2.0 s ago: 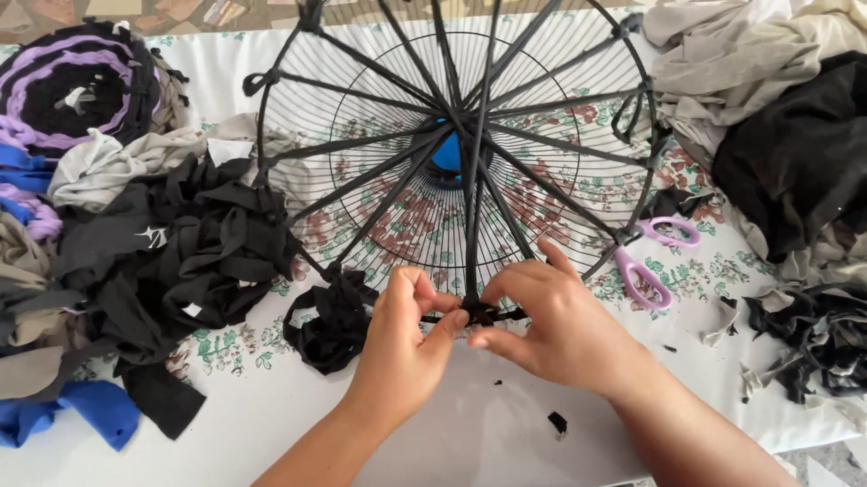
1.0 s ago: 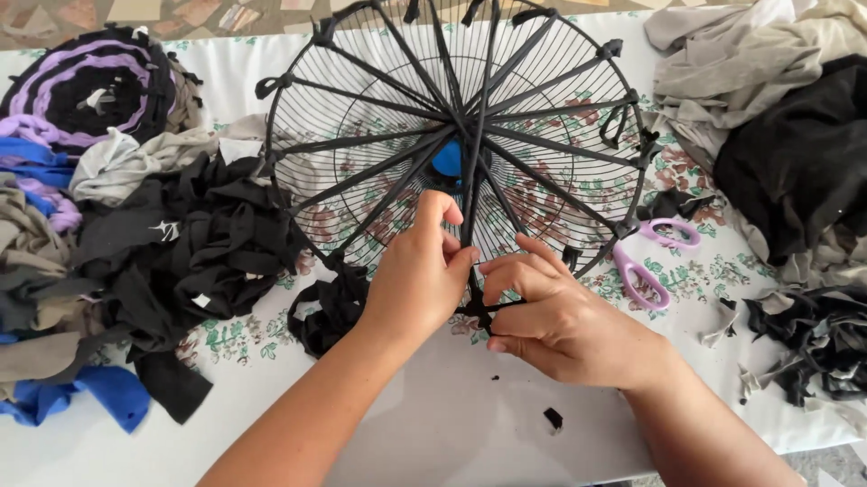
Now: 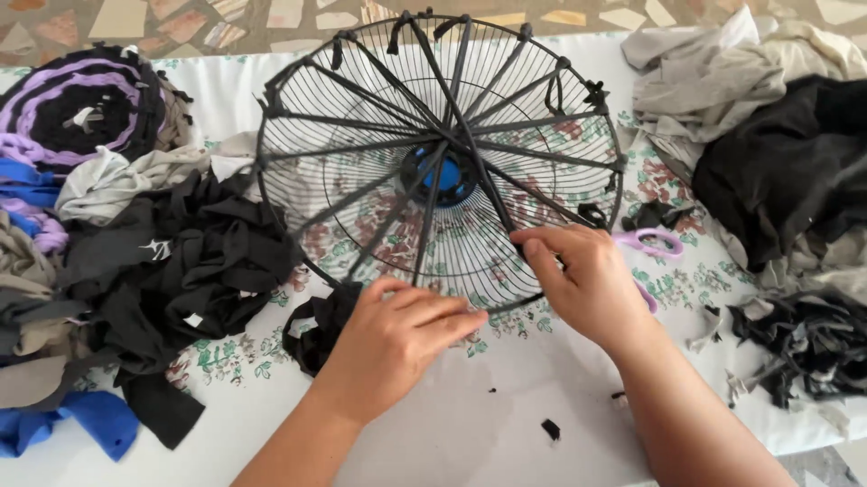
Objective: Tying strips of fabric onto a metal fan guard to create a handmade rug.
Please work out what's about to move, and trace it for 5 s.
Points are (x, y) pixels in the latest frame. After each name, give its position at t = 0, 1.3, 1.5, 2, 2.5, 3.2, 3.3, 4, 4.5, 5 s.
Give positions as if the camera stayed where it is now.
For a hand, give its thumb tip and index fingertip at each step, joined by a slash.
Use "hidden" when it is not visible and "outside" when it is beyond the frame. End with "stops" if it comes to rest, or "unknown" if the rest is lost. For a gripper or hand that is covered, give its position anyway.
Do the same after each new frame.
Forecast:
black wire fan guard with fabric spokes: (442, 162) (448, 162) (443, 157) (448, 158) (451, 156) (455, 151) (453, 148) (462, 148) (459, 146) (455, 151)
black fabric strip: (425, 230) (425, 230) (425, 230) (457, 233) (463, 231) (472, 228) (471, 226) (463, 229) (469, 229) (495, 211)
left hand: (449, 335)/(476, 317) (457, 341)/(479, 325) (434, 340)/(466, 322) (440, 324)/(443, 313) (451, 322)/(456, 315) (464, 333)/(458, 329) (462, 339)/(457, 332) (467, 343)/(441, 330) (469, 351)/(450, 342) (476, 342)/(469, 324)
right hand: (530, 245)/(519, 236) (422, 106)/(440, 43) (457, 201)/(446, 181) (487, 305)/(479, 291) (480, 308)/(485, 299) (483, 296)/(486, 285) (483, 298)/(485, 288) (470, 310)/(470, 294) (505, 289)/(489, 289) (508, 268)/(492, 275)

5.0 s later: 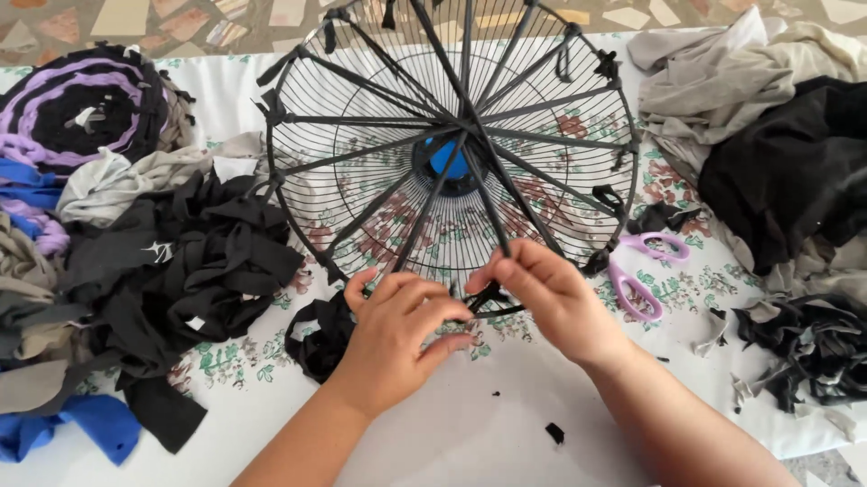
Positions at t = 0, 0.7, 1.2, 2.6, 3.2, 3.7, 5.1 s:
black fabric strip: (490, 210) (473, 235) (471, 227) (467, 228) (464, 228) (457, 229) (465, 226)
left hand: (472, 342)/(465, 324) (459, 318)/(446, 310) (449, 311)/(456, 282) (460, 329)/(475, 278) (455, 325)/(488, 286) (461, 317)/(477, 293) (458, 320)/(468, 272)
right hand: (504, 267)/(488, 274) (490, 337)/(488, 350) (475, 318)/(469, 331) (475, 318)/(467, 327) (480, 322)/(478, 329) (474, 321)/(476, 333) (470, 333)/(487, 346)

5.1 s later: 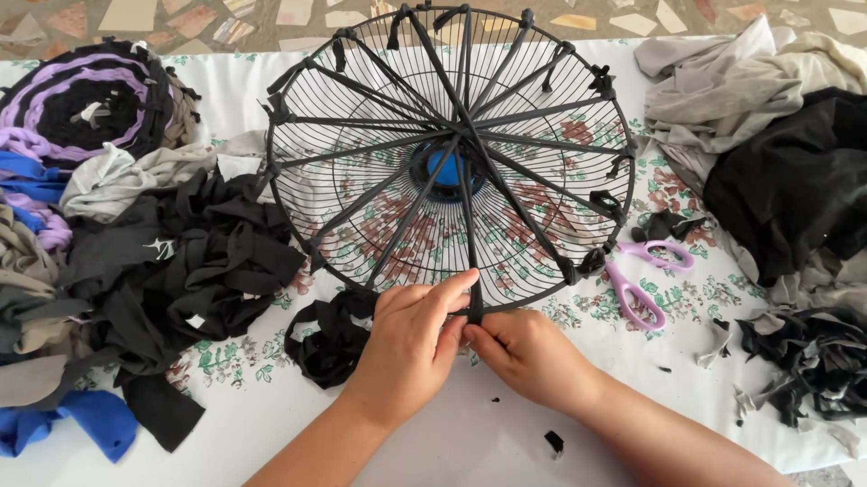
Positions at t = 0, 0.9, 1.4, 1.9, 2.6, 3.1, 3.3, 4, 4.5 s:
left hand: (460, 322)/(471, 273) (466, 317)/(480, 291) (464, 315)/(474, 292) (459, 320)/(468, 294) (462, 314)/(465, 291) (469, 321)/(464, 291) (457, 319)/(471, 296) (467, 316)/(463, 305) (461, 313)/(458, 303)
right hand: (472, 335)/(489, 348) (477, 319)/(474, 324) (474, 320)/(470, 321) (492, 331)/(479, 342) (473, 344)/(487, 346) (479, 330)/(497, 336) (480, 331)/(489, 330) (500, 302)/(481, 288) (485, 302)/(479, 305)

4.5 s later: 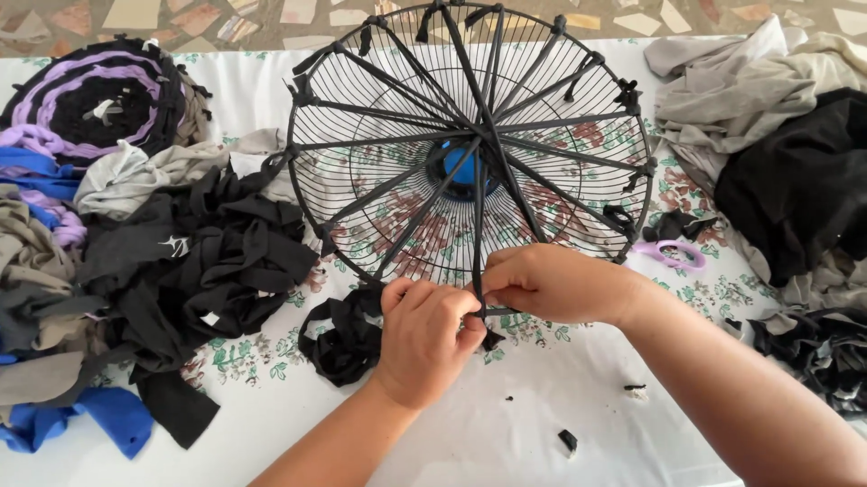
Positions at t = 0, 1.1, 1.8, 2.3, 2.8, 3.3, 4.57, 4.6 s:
black wire fan guard with fabric spokes: (467, 157) (478, 157) (489, 166) (483, 152) (482, 148) stops
black fabric strip: (478, 227) (477, 220) (479, 255) (493, 233) (493, 225) stops
left hand: (472, 313)/(470, 302) (485, 309)/(446, 277) (461, 299)/(466, 277) (474, 307)/(466, 299) (480, 316)/(467, 311) (475, 317)/(473, 310) stops
right hand: (496, 302)/(490, 304) (480, 267)/(476, 251) (463, 255)/(474, 251) (496, 329)/(501, 316) (491, 317)/(500, 312) (495, 321)/(492, 302) (521, 323)/(519, 317) (523, 324)/(520, 319)

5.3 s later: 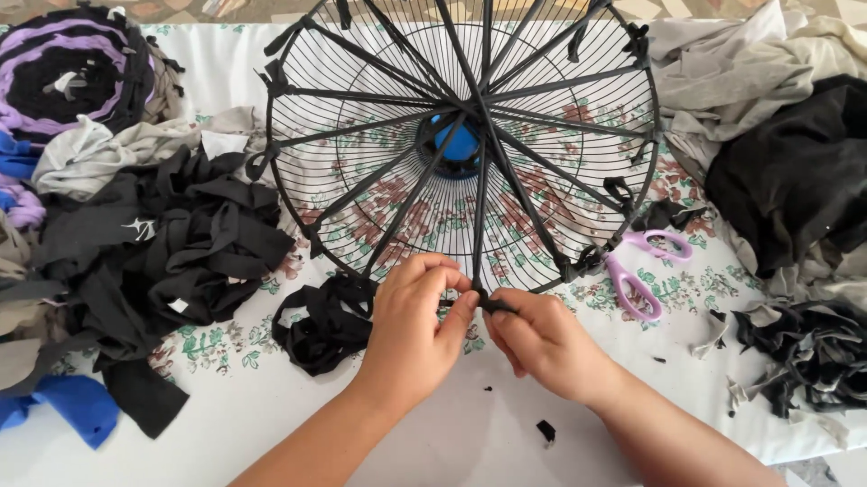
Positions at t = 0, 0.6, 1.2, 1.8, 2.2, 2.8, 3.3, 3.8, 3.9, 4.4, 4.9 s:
black wire fan guard with fabric spokes: (462, 134) (442, 139) (463, 133) (443, 133) (449, 140) (450, 139) (440, 132) stops
black fabric strip: (480, 212) (481, 210) (514, 192) stops
left hand: (473, 296)/(460, 289) (493, 236)/(482, 199) (440, 249)/(427, 244) (447, 295)/(435, 288) (448, 301)/(435, 297) (453, 304)/(439, 291) (427, 287)/(432, 272) (445, 299)/(447, 286) (442, 303)/(446, 290) (457, 308)/(465, 296) (446, 302)/(469, 289)
right hand: (497, 316)/(498, 339) (491, 340)/(506, 337) (500, 314)/(502, 275) (487, 286)/(501, 273) (465, 138)/(464, 139) (491, 53)/(493, 59) (490, 290)/(481, 272) (495, 288)/(480, 265) (487, 299)/(469, 275) (488, 303)/(488, 291) (488, 295)/(488, 284)

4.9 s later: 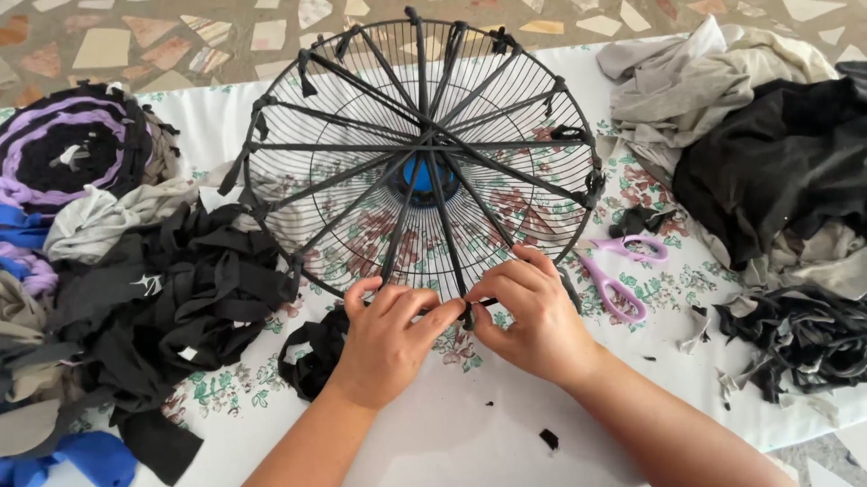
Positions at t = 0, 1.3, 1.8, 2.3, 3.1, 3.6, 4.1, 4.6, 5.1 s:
black wire fan guard with fabric spokes: (421, 165) (426, 155) (427, 156) (422, 154) (422, 155) (436, 153) (434, 151) (432, 153) (429, 156)
left hand: (438, 320)/(459, 306) (459, 326)/(447, 316) (458, 330)/(453, 320) (462, 322)/(456, 317) (460, 303)/(453, 307) (464, 320)/(456, 312) (452, 321)/(457, 318) (462, 319)/(468, 314) (469, 316)/(462, 304)
right hand: (478, 310)/(476, 299) (481, 327)/(474, 310) (476, 331)/(468, 312) (483, 324)/(481, 291) (475, 313)/(484, 309) (486, 318)/(476, 304) (484, 324)/(480, 306) (486, 308)/(487, 299) (508, 280)/(503, 270)

